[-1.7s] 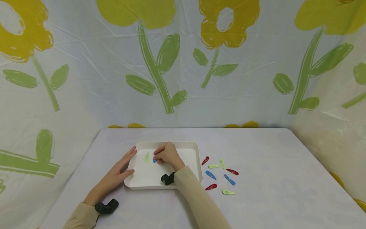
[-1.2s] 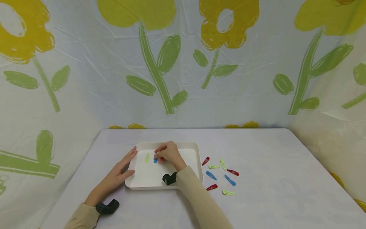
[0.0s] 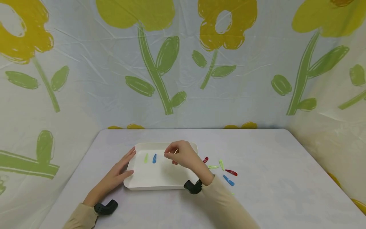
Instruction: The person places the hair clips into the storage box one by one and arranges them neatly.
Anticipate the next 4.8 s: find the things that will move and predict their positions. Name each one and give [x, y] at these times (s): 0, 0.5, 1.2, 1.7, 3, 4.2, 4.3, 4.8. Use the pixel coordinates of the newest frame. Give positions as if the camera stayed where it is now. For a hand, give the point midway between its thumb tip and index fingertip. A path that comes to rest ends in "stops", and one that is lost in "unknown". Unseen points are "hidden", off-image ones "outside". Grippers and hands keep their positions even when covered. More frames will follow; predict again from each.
blue snap hair clip: [210, 175] [210, 175] [210, 175] [210, 175] [208, 167] [207, 156] [207, 155] [205, 153]
right hand: [166, 156] [186, 159] [205, 159] [211, 172] [211, 170] [211, 160] [210, 159] [205, 156]

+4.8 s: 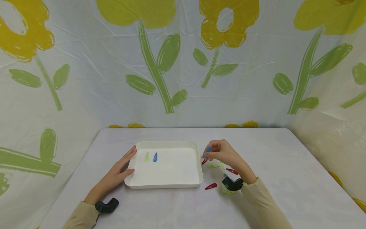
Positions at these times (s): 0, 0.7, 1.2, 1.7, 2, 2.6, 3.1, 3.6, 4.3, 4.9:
blue snap hair clip: [206, 152] [200, 146] [191, 141] [183, 135] [178, 132] [167, 132] [163, 139] [162, 147] [163, 153] [164, 156]
right hand: [206, 155] [198, 147] [190, 142] [183, 136] [178, 134] [167, 134] [163, 141] [163, 148] [164, 153] [165, 156]

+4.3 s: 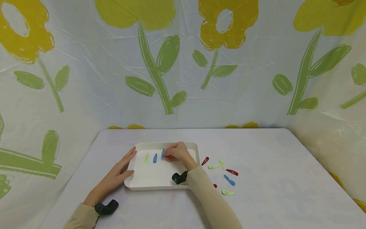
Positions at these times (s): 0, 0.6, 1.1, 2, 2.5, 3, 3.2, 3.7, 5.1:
right hand: [164, 154] [165, 157] [164, 158] [165, 159] [165, 160] [165, 160] [165, 159] [165, 156] [183, 145]

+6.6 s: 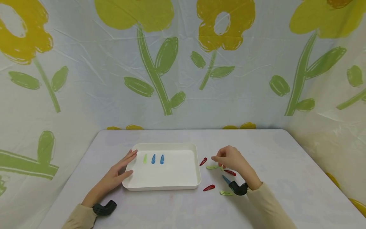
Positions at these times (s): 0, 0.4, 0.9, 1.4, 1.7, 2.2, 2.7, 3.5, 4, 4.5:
blue snap hair clip: [227, 180] [227, 180] [228, 181] [228, 182] [228, 182] [227, 181] [223, 180] [220, 178] [215, 173] [210, 169]
right hand: [217, 162] [225, 174] [227, 177] [226, 176] [227, 176] [225, 176] [221, 177] [218, 176] [215, 173] [211, 168]

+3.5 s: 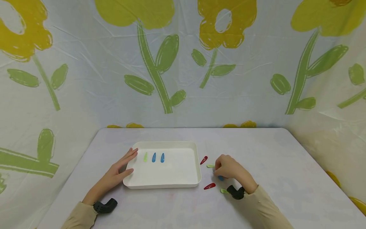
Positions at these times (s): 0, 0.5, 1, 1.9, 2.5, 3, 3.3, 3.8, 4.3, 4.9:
blue snap hair clip: [220, 176] [216, 172] [211, 168] [206, 162] [201, 157] [194, 154] [190, 151] [182, 146] [177, 140] [172, 142]
right hand: [218, 175] [215, 171] [211, 167] [206, 161] [201, 156] [195, 153] [191, 150] [183, 144] [178, 138] [172, 141]

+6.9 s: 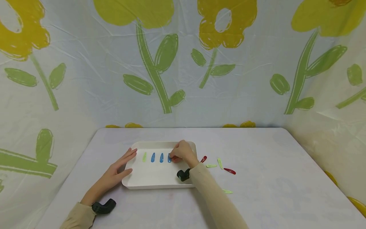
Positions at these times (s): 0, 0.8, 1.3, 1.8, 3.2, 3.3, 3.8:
right hand: [171, 157] [171, 156] [172, 156] [173, 154] [204, 153] [207, 153] [221, 157]

